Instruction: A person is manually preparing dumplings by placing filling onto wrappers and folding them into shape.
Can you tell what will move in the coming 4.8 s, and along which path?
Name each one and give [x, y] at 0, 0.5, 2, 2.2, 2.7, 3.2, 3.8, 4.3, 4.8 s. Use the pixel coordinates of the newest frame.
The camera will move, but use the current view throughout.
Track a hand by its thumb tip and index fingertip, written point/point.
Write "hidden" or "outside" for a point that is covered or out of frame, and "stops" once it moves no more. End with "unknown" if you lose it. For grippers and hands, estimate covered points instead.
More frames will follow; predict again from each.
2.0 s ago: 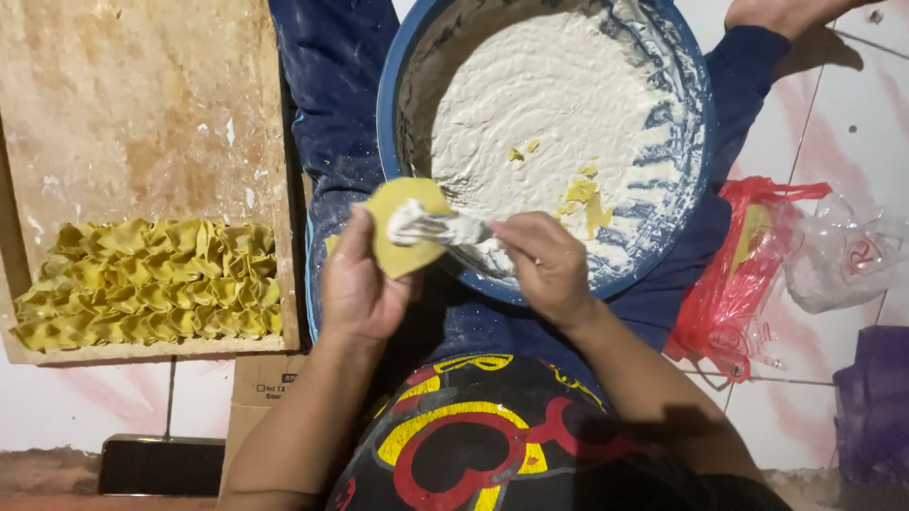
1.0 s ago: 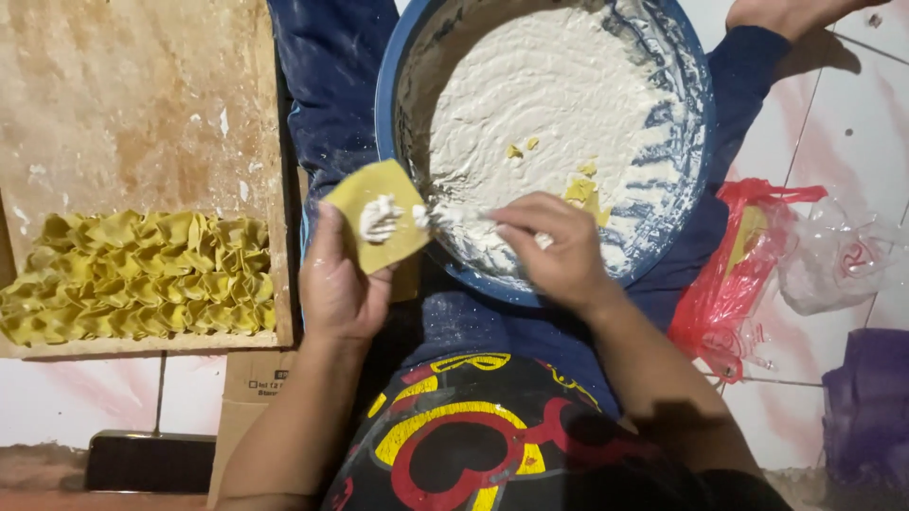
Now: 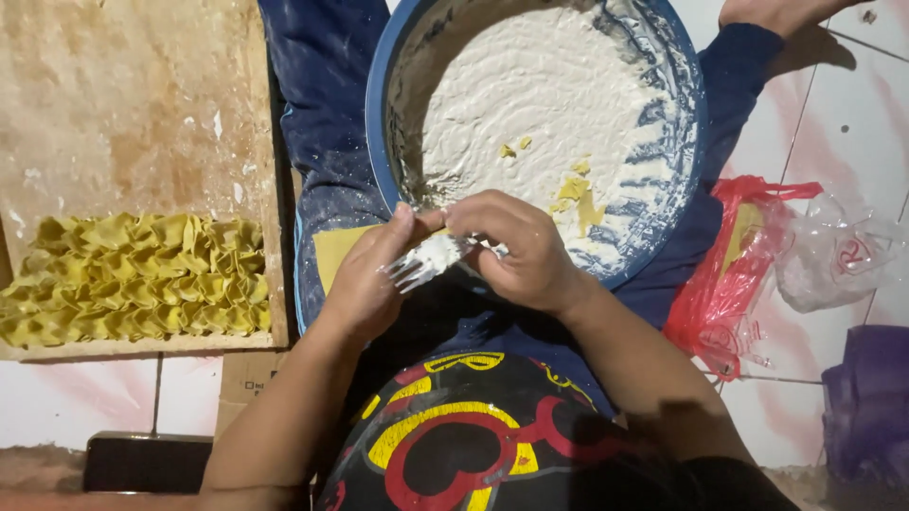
metal fork: [454, 248] [477, 223] [492, 229] [475, 224] [484, 214] [478, 214] [475, 209] [480, 203] [500, 199]
yellow dumpling wrapper: [435, 227] [430, 241] [479, 232] [448, 237] [15, 235] outside outside [7, 281] [7, 281]
left hand: [397, 199]/[449, 220] [408, 218]/[442, 205] [469, 253]/[467, 229] [453, 251]/[445, 224] [53, 218]/[49, 228] outside [3, 286]/outside [197, 230]/[199, 241] [409, 300]/[398, 293]
right hand: [453, 233]/[440, 226] [466, 221]/[464, 224] [482, 229]/[475, 221] [481, 232]/[467, 219] [487, 223]/[481, 210] [488, 223]/[480, 212] [483, 219]/[475, 206] [496, 218]/[489, 210] [519, 207]/[514, 215]

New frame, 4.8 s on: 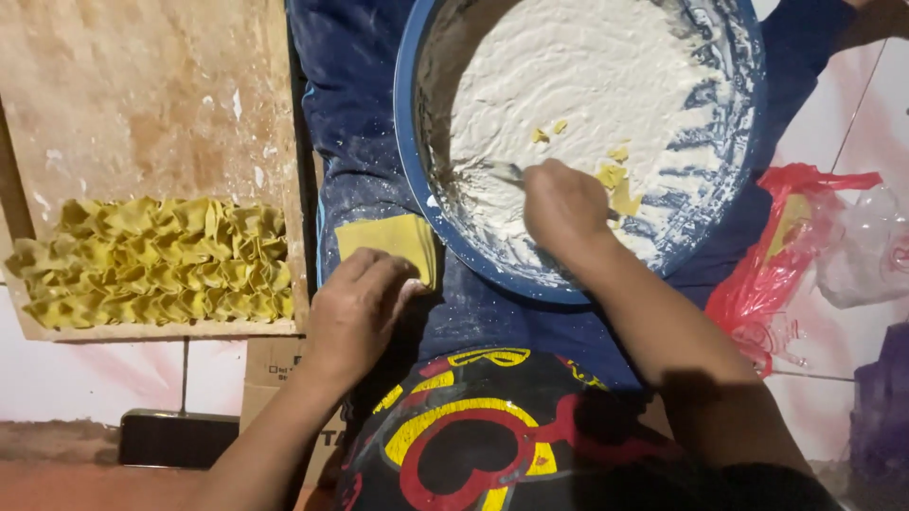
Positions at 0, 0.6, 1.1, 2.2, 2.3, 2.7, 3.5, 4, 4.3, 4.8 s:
metal fork: [517, 176] [504, 189] [487, 207] [456, 206] [467, 208] [471, 186] [462, 185] [447, 224] [484, 219] [533, 182]
yellow dumpling wrapper: [384, 243] [384, 243] [372, 233] [347, 219] [378, 220] [425, 234] [324, 221] [408, 221] [380, 214] [345, 199]
yellow dumpling wrapper: hidden hidden hidden [419, 220] [427, 223] [452, 232] [414, 222] [402, 218] [394, 215] [394, 215]
left hand: [421, 281]/[410, 273] [398, 262]/[393, 264] [390, 254]/[382, 262] [288, 222]/[310, 194] [338, 222]/[342, 194] [425, 234]/[402, 190] [266, 222]/[285, 203] [356, 213]/[385, 193] [323, 203]/[354, 183] [275, 193]/[324, 185]
right hand: [536, 184]/[531, 192] [520, 207]/[508, 200] [496, 223]/[490, 216] [465, 230]/[468, 217] [464, 235]/[468, 218] [454, 237]/[461, 215] [457, 224]/[459, 206] [464, 234]/[452, 215] [500, 229]/[487, 211] [550, 195]/[545, 190]

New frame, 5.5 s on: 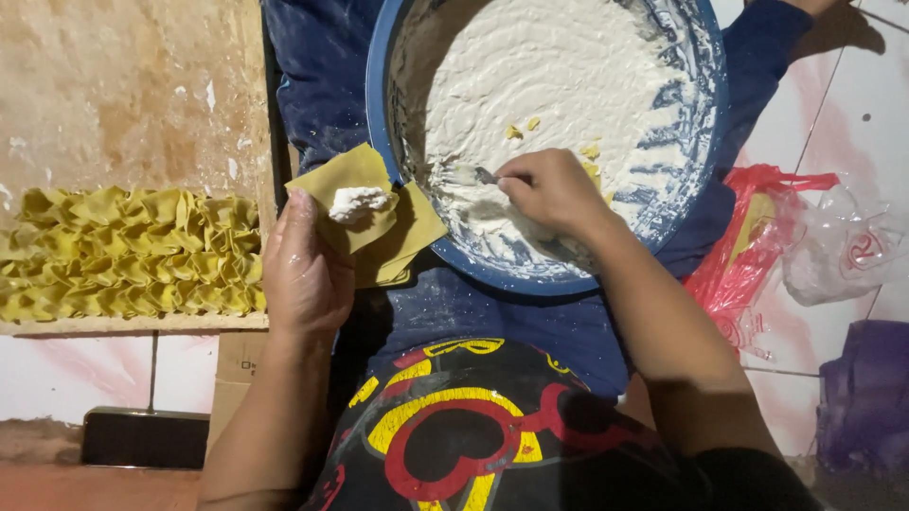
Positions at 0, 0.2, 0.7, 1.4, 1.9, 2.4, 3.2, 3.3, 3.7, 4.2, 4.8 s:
metal fork: [490, 177] [489, 193] [507, 214] [484, 238] [481, 248] [518, 198] [489, 223] [485, 226] [502, 203] [497, 202] [493, 200]
yellow dumpling wrapper: [345, 199] [391, 217] [420, 222] [428, 251] [440, 233] [457, 225] [469, 242] [468, 245] [382, 222] [235, 241] [191, 189]
left hand: [291, 210]/[321, 201] [345, 192]/[388, 187] [369, 181]/[420, 175] [431, 203]/[463, 188] [440, 238]/[443, 209] [436, 233]/[444, 208] [465, 237]/[463, 217] [467, 239]/[466, 221] [393, 228]/[390, 205] [261, 238]/[251, 231] [195, 190]/[183, 193]
right hand: [509, 189]/[499, 185] [519, 199]/[505, 188] [500, 223]/[502, 197] [450, 228]/[443, 213] [455, 229]/[450, 228] [503, 214]/[498, 193] [474, 221]/[471, 213] [473, 222]/[470, 216] [504, 204]/[497, 195] [498, 204]/[493, 198] [493, 205]/[490, 200]

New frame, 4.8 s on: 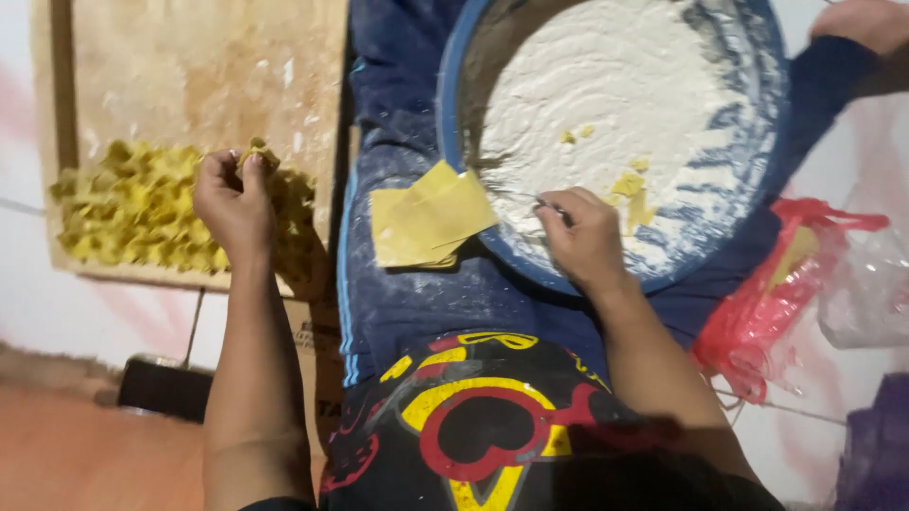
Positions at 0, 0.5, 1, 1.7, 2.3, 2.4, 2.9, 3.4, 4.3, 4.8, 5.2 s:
metal fork: [540, 203] [532, 205] [531, 204] [526, 206] [525, 205] [525, 205] [546, 183] [541, 158] [510, 167] [521, 185] [535, 186]
yellow dumpling wrapper: [257, 155] [297, 158] [300, 151] stops
yellow dumpling wrapper: [453, 212] [453, 212] [453, 212] [456, 203] [455, 203] [456, 202] [397, 174] [403, 180] [404, 181] [435, 183] [439, 206]
left hand: [252, 158]/[241, 159] [275, 157]/[265, 158] [282, 142]/[273, 130] [453, 246]/[454, 226] [457, 227]/[455, 226] [457, 225]/[453, 223] [344, 144]/[354, 168] [392, 178]/[395, 161] [382, 181]/[387, 171] [405, 174]/[407, 188] [434, 249]/[434, 240]
right hand: [539, 208]/[537, 203] [535, 214]/[535, 203] [533, 215]/[532, 204] [527, 211]/[522, 204] [526, 212]/[522, 204] [526, 212]/[521, 205] [553, 199]/[545, 191] [549, 168]/[548, 171] [521, 181]/[513, 180] [534, 207]/[528, 193] [543, 202]/[537, 194]

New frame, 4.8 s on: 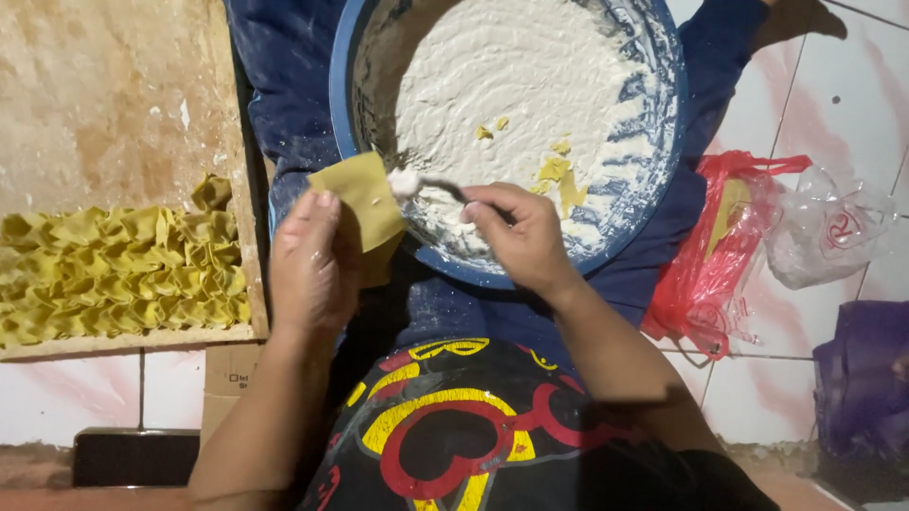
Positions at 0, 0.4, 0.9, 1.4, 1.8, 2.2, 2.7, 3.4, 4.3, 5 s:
metal fork: [452, 189] [470, 186] [468, 191] [460, 210] [445, 191] [392, 222] [423, 225] [483, 185] [453, 198] [462, 245]
yellow dumpling wrapper: [358, 203] [371, 223] [375, 229] [364, 222] [374, 226] [203, 199] [355, 205] [303, 191] [373, 211] [407, 218]
yellow dumpling wrapper: hidden hidden hidden hidden [433, 235] [348, 251] [317, 240] stops
left hand: [328, 198]/[331, 212] [374, 267]/[375, 258] [359, 211]/[344, 211] [340, 213]/[328, 207] [313, 225]/[321, 205] [142, 242]/[182, 201] [291, 208]/[320, 179] [223, 191]/[257, 161] [313, 187]/[352, 190] [340, 191]/[396, 198]
right hand: [468, 209]/[460, 196] [481, 201]/[473, 193] [478, 208]/[474, 199] [468, 233]/[462, 218] [434, 243]/[431, 221] [391, 265]/[388, 233] [434, 230]/[423, 211] [492, 194]/[493, 195] [479, 204]/[461, 194] [442, 239]/[436, 223]

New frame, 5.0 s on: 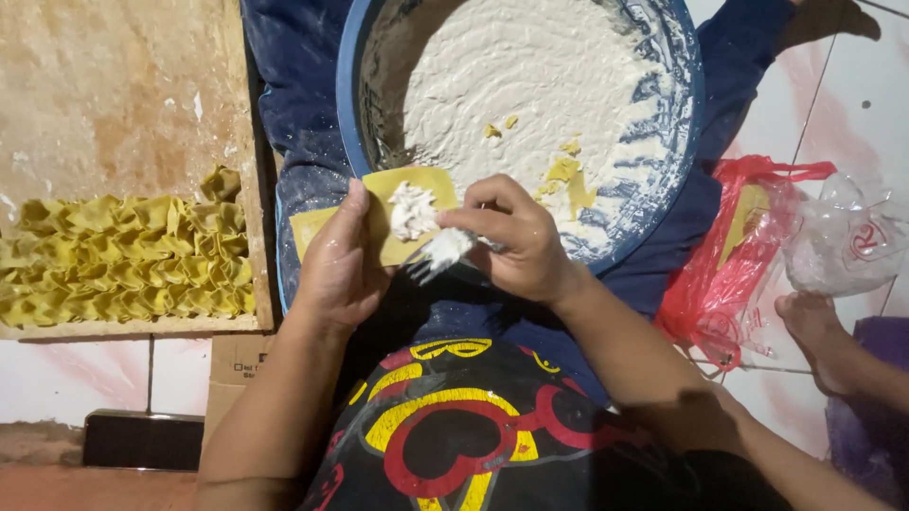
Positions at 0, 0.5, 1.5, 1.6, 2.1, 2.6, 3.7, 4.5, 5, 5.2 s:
metal fork: [466, 241] [464, 233] [505, 194] [503, 191] [488, 205] [456, 204] [479, 178] [523, 197] [496, 189] [484, 176]
yellow dumpling wrapper: [412, 214] [414, 246] [441, 224] [443, 221] [455, 211] [396, 223] [33, 224] hidden hidden hidden
left hand: [346, 185]/[402, 194] [409, 197]/[447, 215] [421, 223]/[428, 202] [423, 222]/[430, 201] [446, 224]/[443, 198] [404, 237]/[404, 211] [33, 231]/[31, 224] [258, 185]/[246, 173] [398, 261]/[394, 257] [388, 263]/[376, 262]
right hand: [447, 235]/[440, 219] [437, 236]/[428, 204] [477, 211]/[477, 191] [472, 218]/[470, 205] [441, 236]/[462, 211] [435, 226]/[441, 199] [484, 188]/[477, 182] [533, 204]/[531, 209] [503, 191]/[505, 201] [498, 186]/[497, 191]

